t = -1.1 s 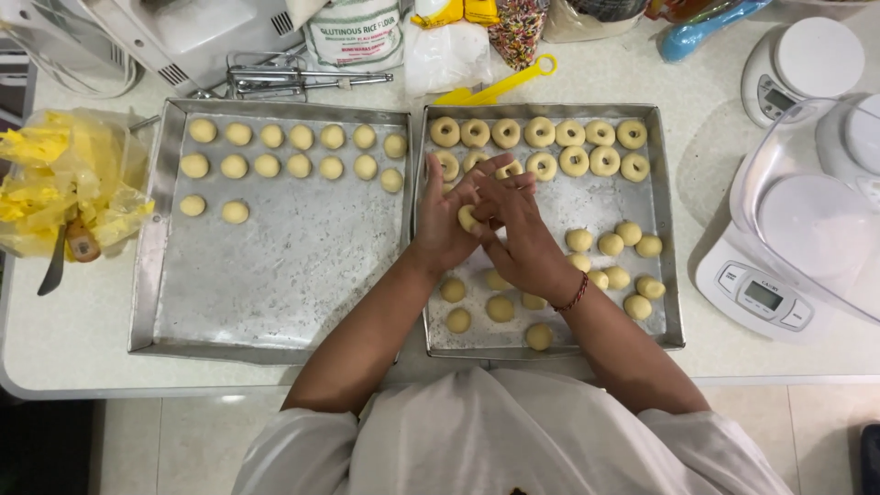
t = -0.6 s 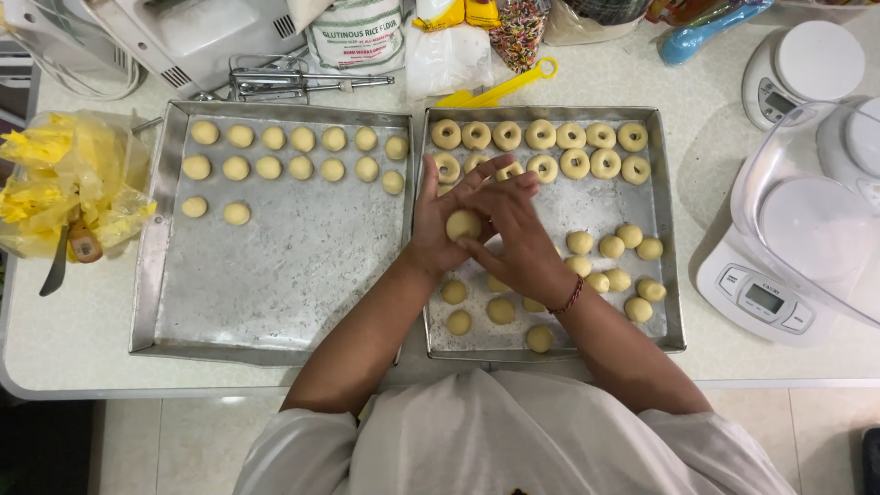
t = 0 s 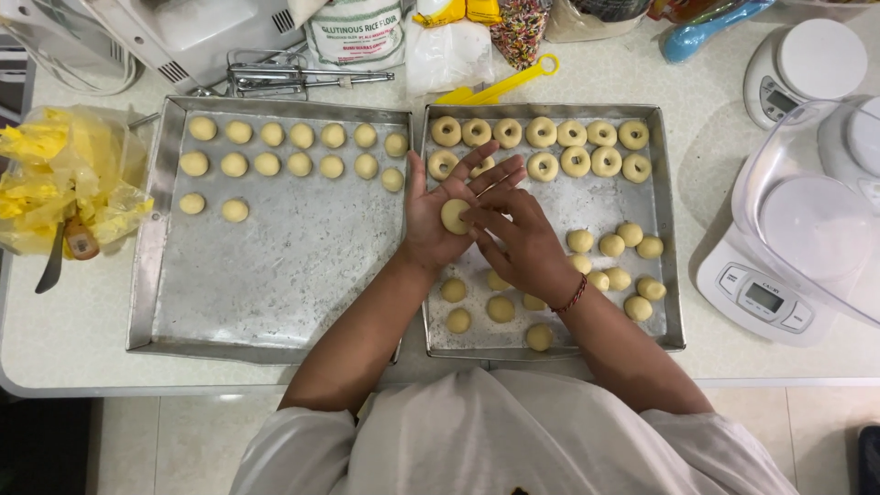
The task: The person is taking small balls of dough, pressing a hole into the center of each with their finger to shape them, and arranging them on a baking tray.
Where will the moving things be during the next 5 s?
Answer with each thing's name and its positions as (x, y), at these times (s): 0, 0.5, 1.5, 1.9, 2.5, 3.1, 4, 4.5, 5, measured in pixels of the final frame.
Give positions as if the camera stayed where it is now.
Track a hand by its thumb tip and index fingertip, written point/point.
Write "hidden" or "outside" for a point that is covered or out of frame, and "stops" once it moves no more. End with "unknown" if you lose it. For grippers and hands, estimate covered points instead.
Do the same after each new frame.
small round piece of dough: (458, 216) (462, 220) (463, 222) (467, 223) (486, 212) (513, 189) (522, 207) stops
left hand: (402, 153)/(493, 142) (410, 153)/(502, 151) (416, 150)/(512, 154) (417, 153)/(514, 157) (431, 156)/(509, 158) (511, 193)/(512, 185) (472, 173)/(483, 177) (477, 169)/(484, 211) (490, 177)/(492, 199)
right hand: (468, 227)/(463, 214) (464, 241)/(464, 221) (494, 216)/(501, 210) (468, 234)/(468, 222) (479, 228)/(492, 210) (513, 205)/(517, 193) (541, 197)/(559, 181) (524, 195)/(541, 187) (510, 198)/(519, 196)

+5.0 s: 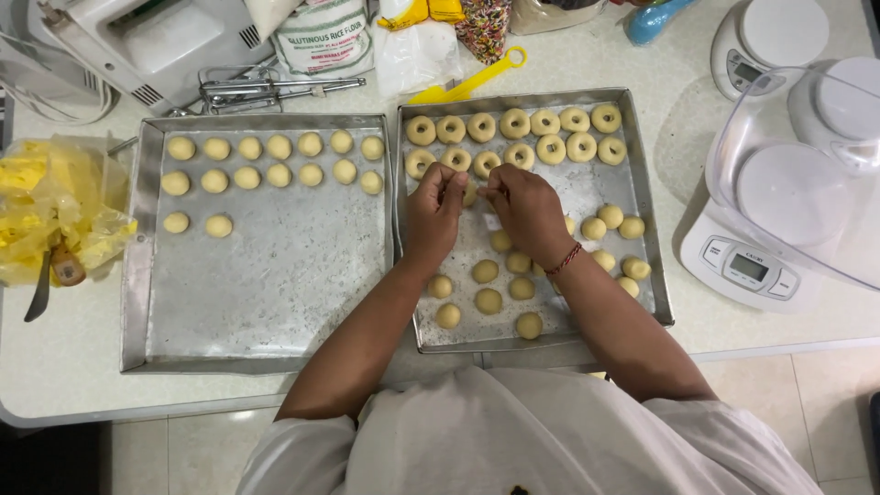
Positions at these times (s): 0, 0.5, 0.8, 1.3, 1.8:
left hand: (460, 171)/(465, 192) (433, 164)/(446, 200) (433, 163)/(444, 176) (449, 170)/(443, 180) (513, 285)/(483, 327)
right hand: (486, 191)/(495, 188) (489, 178)/(495, 184) (504, 177)/(501, 169) (521, 178)/(518, 165) (514, 179)/(513, 175)

